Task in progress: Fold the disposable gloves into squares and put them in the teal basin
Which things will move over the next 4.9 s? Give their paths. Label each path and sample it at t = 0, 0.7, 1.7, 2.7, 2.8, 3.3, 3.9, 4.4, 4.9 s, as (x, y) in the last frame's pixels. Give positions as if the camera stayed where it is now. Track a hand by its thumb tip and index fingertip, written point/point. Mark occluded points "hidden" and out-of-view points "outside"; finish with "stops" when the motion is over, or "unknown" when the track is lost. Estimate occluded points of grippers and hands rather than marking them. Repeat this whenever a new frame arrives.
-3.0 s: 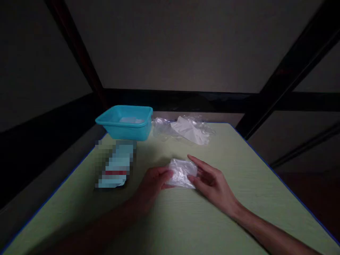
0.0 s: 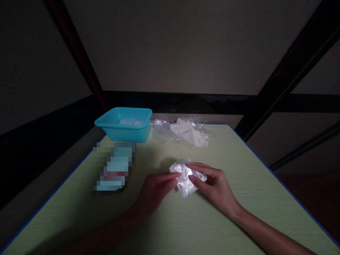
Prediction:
folded clear plastic glove: (186, 177) (184, 178) (182, 185) (182, 181) (184, 181) (186, 167) (171, 144) (164, 125) (147, 113)
left hand: (179, 181)/(183, 174) (178, 181)/(174, 164) (172, 170)/(177, 164) (173, 164)/(173, 162) (173, 164)/(174, 163) (160, 157)/(166, 146) (140, 139)/(147, 123) (140, 144)/(149, 129) (140, 142)/(149, 130)
right hand: (189, 176)/(185, 165) (188, 177)/(184, 164) (184, 183)/(179, 173) (185, 179)/(180, 167) (185, 178)/(181, 167) (187, 164)/(183, 155) (171, 139)/(169, 134) (164, 120)/(164, 116) (149, 110)/(145, 101)

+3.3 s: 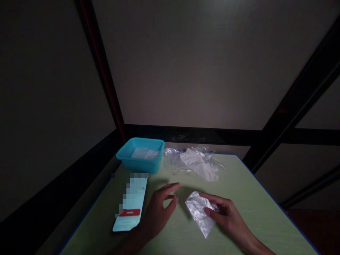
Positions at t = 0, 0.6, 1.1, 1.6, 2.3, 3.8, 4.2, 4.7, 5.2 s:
folded clear plastic glove: (201, 212) (177, 172) (166, 152) (148, 140) (151, 146) (149, 144) (153, 147) (153, 148) (154, 149)
left hand: (175, 198)/(180, 185) (155, 173)/(162, 159) (154, 179)/(164, 164) (155, 177)/(164, 166) (161, 155)/(157, 147) (153, 147)/(150, 147) (156, 149)/(156, 151) unknown
right hand: (202, 210)/(196, 196) (185, 178)/(182, 171) (178, 159)/(177, 153) (166, 150)/(162, 140) (165, 155)/(170, 133) (171, 150)/(173, 141) (172, 152)/(174, 144) (173, 154)/(174, 147) (175, 157)/(175, 149)

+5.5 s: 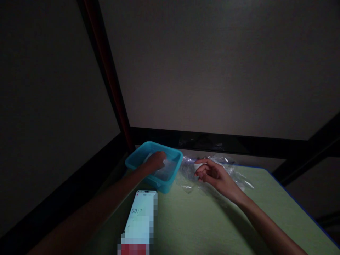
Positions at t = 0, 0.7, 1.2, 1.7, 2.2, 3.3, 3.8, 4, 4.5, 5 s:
white latex glove: (207, 170) (207, 170) (207, 170) (217, 158) (231, 154) (199, 244) (200, 245) (199, 237) (200, 228) (205, 239)
left hand: (168, 163)/(165, 161) (176, 187)/(178, 173) (167, 179)/(172, 173) (207, 228)/(217, 218) (222, 223)/(222, 197) (190, 223)/(187, 227) (189, 223)/(187, 231) (187, 220)/(182, 233) (190, 223)/(184, 236) (189, 224)/(182, 234)
right hand: (197, 175)/(195, 166) (248, 205)/(237, 200) (238, 201)/(227, 191) (239, 179)/(229, 161) (275, 186)/(266, 153) outside outside outside (261, 246)/(256, 250) outside

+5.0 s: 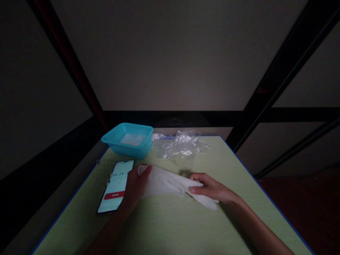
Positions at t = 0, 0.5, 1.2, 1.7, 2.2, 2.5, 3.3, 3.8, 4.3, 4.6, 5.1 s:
white latex glove: (173, 184) (172, 177) (173, 184) (174, 184) (172, 181) (178, 151) (183, 200) (182, 200) (183, 197) (180, 197) (176, 195)
left hand: (151, 166)/(148, 174) (151, 167)/(149, 176) (151, 166)/(147, 175) (151, 166)/(148, 174) (147, 164)/(142, 174) (153, 155)/(155, 156) (154, 194)/(161, 189) (154, 195)/(158, 180) (153, 194)/(157, 182) (149, 212)/(156, 200) (145, 211)/(151, 202)
right hand: (189, 191)/(192, 190) (194, 168)/(198, 179) (197, 181)/(198, 187) (197, 176)/(195, 182) (203, 188)/(199, 180) (208, 158)/(208, 159) (207, 180)/(198, 182) (205, 182)/(206, 186) (209, 181)/(208, 184) (211, 224)/(207, 214) (209, 213)/(208, 219)

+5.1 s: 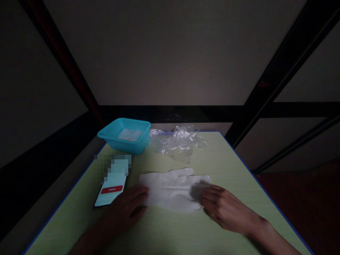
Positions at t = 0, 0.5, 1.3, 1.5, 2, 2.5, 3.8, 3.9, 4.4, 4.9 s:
white latex glove: (173, 190) (172, 183) (174, 178) (174, 178) (173, 177) (173, 177) (172, 178) (172, 178) (171, 178) (181, 169)
left hand: (142, 205)/(148, 196) (134, 199)/(143, 193) (143, 173)/(145, 164) (143, 173)/(146, 163) (164, 194)/(168, 174) (163, 194)/(167, 176) (145, 176)/(147, 167) (144, 176)/(146, 166) (143, 167)/(140, 155) (173, 168)/(185, 155)
right hand: (205, 206)/(204, 212) (205, 188)/(201, 192) (199, 173)/(197, 170) (202, 173)/(198, 169) (181, 212)/(174, 178) (180, 210)/(174, 179) (191, 173)/(187, 165) (191, 171)/(187, 165) (189, 171)/(188, 170) (191, 163)/(162, 172)

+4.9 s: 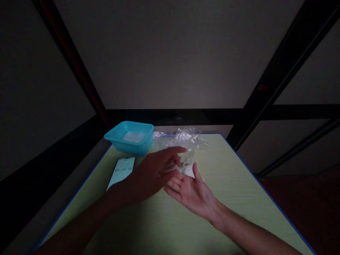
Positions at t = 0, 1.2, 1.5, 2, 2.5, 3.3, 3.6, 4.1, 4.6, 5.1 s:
white latex glove: (183, 169) (172, 183) (174, 182) (185, 187) (181, 183) (181, 183) (181, 183) (182, 182) stops
left hand: (176, 166)/(186, 154) (139, 178)/(146, 177) (151, 165)/(154, 169) (194, 181)/(201, 178) (166, 194)/(175, 180) (167, 203)/(175, 179) (167, 206)/(176, 183) (170, 210)/(179, 197) (171, 211)/(181, 191) (172, 210)/(180, 191)
right hand: (193, 163)/(165, 172) (200, 190)/(192, 185) (195, 176)/(190, 179) (196, 165)/(191, 165) (190, 175)/(193, 163) (197, 177)/(195, 164) (198, 177)/(194, 169) (190, 186)/(190, 186) (185, 187)/(186, 190) (183, 187)/(187, 191)

